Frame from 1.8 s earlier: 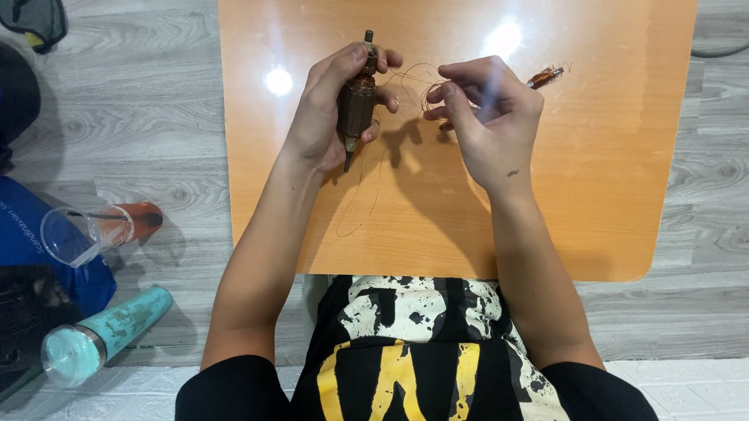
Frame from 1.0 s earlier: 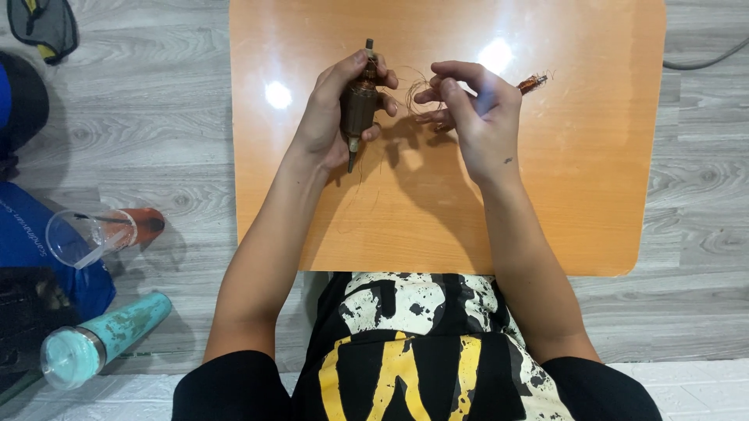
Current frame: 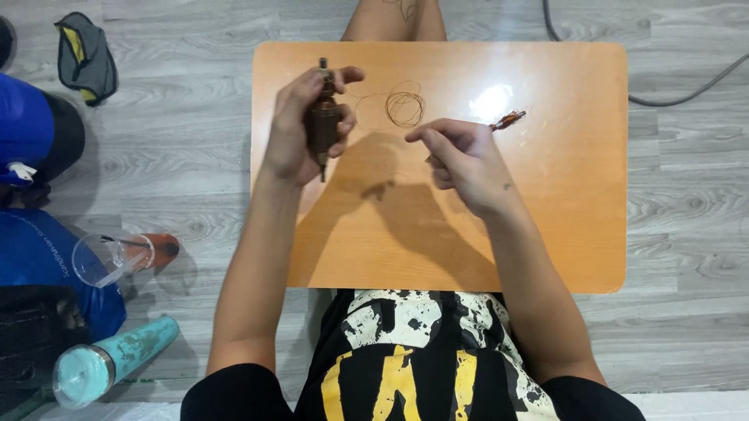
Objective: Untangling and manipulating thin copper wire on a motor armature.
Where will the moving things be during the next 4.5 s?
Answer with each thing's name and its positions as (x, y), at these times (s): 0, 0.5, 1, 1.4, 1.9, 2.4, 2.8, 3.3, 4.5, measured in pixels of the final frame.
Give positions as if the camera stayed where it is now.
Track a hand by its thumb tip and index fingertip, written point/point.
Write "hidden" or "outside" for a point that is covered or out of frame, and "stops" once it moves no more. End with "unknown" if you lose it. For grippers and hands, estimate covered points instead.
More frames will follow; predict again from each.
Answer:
dark brown motor armature: (323, 122) (253, 110) (270, 121) (297, 140) (358, 155) (370, 161) (359, 163) (356, 172) (343, 194)
tangled thin copper wire: (404, 109) (367, 118) (379, 126) (367, 137) (394, 147) (415, 149) (427, 143) (425, 145) (405, 177)
left hand: (319, 82)/(338, 94) (244, 64)/(264, 75) (268, 82)/(284, 93) (306, 106)/(318, 113) (375, 141)/(388, 143) (390, 157)/(399, 160) (389, 168)/(399, 161) (394, 180)/(404, 176) (382, 206)/(392, 193)
right hand: (424, 135)/(412, 141) (507, 164)/(498, 155) (522, 163)/(516, 152) (487, 166)/(492, 139) (390, 154)/(389, 141) (421, 145)/(412, 141) (431, 142)/(421, 141) (428, 145)/(424, 143) (407, 180)/(395, 176)

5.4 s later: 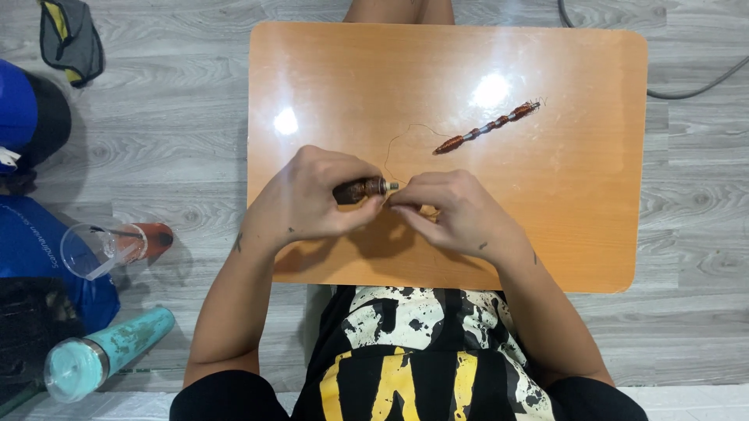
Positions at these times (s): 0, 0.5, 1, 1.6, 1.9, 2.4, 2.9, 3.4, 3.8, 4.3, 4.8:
dark brown motor armature: (337, 193) (343, 215) (329, 194) (319, 183) (315, 176) (308, 172) stops
tangled thin copper wire: (410, 208) (398, 187) (390, 197) (378, 189) (377, 186) (379, 177) (378, 177) (381, 173) (385, 177) (394, 172) (394, 172)
left hand: (382, 198)/(381, 187) (388, 223)/(381, 216) (376, 199)/(366, 186) (354, 181)/(353, 166) (356, 170)/(348, 157) (345, 171)/(339, 147) (349, 176)/(351, 140) (368, 205)/(370, 175) (372, 211)/(369, 177) (365, 202)/(371, 180) (386, 206)/(383, 202)
right hand: (402, 207)/(391, 210) (408, 181)/(402, 183) (394, 206)/(390, 208) (382, 197)/(377, 197) (374, 193)/(381, 193) (377, 187)/(379, 184) (376, 187)/(380, 186) (378, 187)/(383, 183) (388, 203)/(383, 169) (421, 197)/(419, 164) (466, 219)/(450, 210)

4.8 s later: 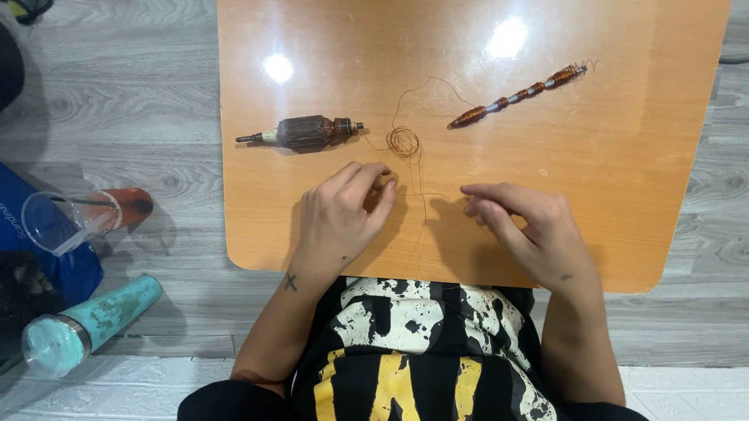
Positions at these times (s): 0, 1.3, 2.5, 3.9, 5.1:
tangled thin copper wire: (403, 141) (409, 150) (408, 147) (435, 137) (427, 137)
metal rod wound with copper wire: (517, 97) (517, 106) (617, 49) stops
left hand: (391, 182)/(387, 176) (389, 198)/(400, 140) (387, 190)/(394, 162) (406, 183)/(393, 152) (405, 155)/(400, 131)
right hand: (484, 203)/(466, 190) (500, 117)/(505, 114) (521, 133)/(528, 98) (456, 139)/(451, 127) (448, 138)/(444, 136)

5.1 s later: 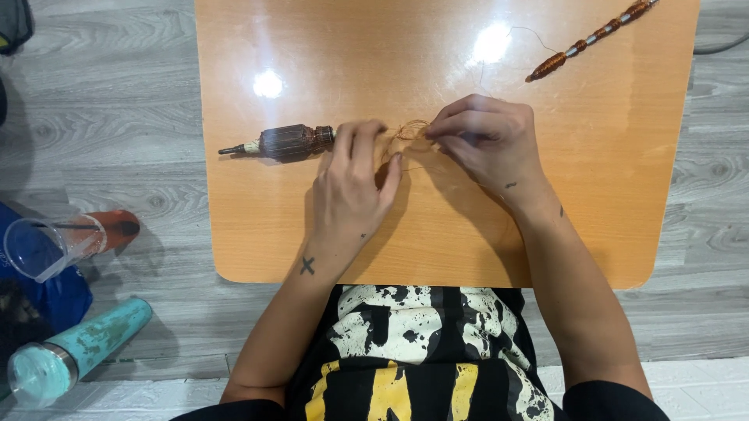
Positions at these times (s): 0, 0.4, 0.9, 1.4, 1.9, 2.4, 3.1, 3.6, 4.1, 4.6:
tangled thin copper wire: (412, 132) (410, 132) (411, 136) (407, 147) (411, 143) (408, 141) (415, 140) (413, 138) (412, 135) (411, 128)
right hand: (432, 132)/(427, 130) (451, 136)/(442, 135) (442, 142)/(445, 142) (471, 127)/(469, 152) (451, 134)/(451, 134) (417, 143)/(427, 144) (437, 117)/(433, 122) (435, 120)/(427, 102) (431, 129)/(422, 122) (443, 116)/(439, 111)

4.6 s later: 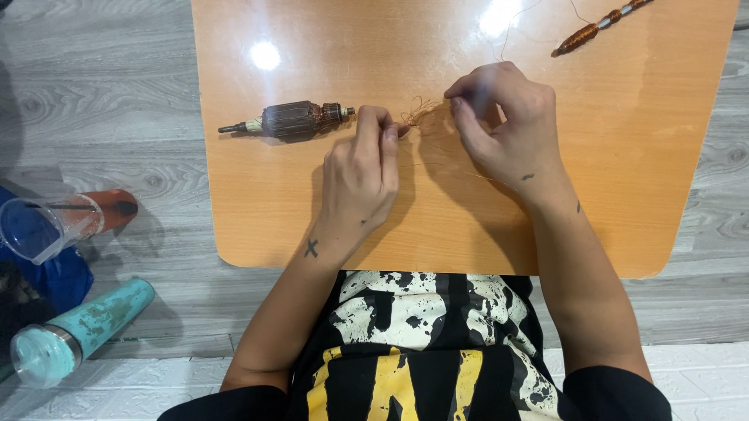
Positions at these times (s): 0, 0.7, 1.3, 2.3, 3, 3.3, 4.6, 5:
tangled thin copper wire: (419, 113) (420, 131) (428, 136) (432, 108) (433, 107) (433, 108) (430, 111) (424, 100)
left hand: (388, 127)/(391, 125) (415, 140)/(409, 130) (422, 144)/(421, 119) (410, 123)/(414, 123) (403, 118)/(416, 103) (405, 122)/(412, 104) (415, 128)/(406, 121) (420, 117)/(410, 116)
right hand: (454, 101)/(449, 95) (445, 142)/(439, 132) (442, 144)/(437, 126) (448, 135)/(450, 123) (450, 129)/(451, 129) (452, 127)/(451, 126) (459, 102)/(454, 96) (430, 127)/(431, 115)

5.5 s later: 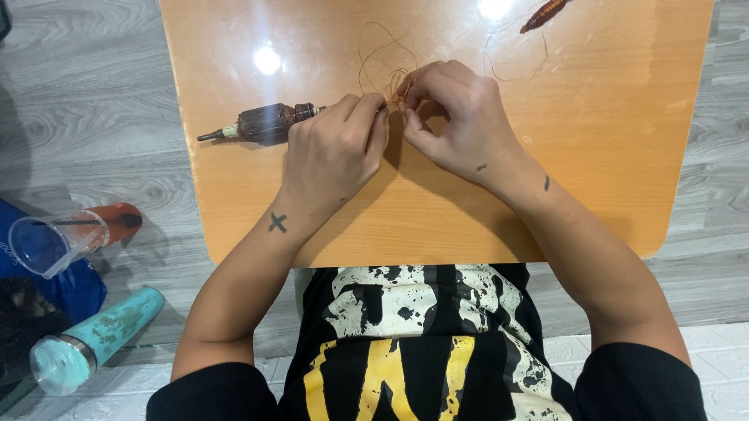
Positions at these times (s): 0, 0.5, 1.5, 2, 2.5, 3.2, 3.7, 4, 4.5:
tangled thin copper wire: (396, 91) (391, 93) (396, 93) (395, 96) (392, 88) (395, 100) (393, 101) (394, 103) (394, 113)
left hand: (379, 109)/(376, 102) (363, 105)/(373, 74) (378, 100)/(376, 88) (359, 104)/(376, 93) (352, 96)/(364, 84) (381, 105)/(386, 82) (373, 99)/(381, 63) (376, 111)/(371, 82) (378, 113)/(381, 103)
right hand: (410, 112)/(409, 105) (401, 115)/(401, 96) (478, 81)/(450, 48) (431, 95)/(430, 93) (445, 102)/(441, 94) (409, 120)/(403, 95) (412, 110)/(410, 109) (415, 109)/(416, 105) (407, 117)/(394, 85)

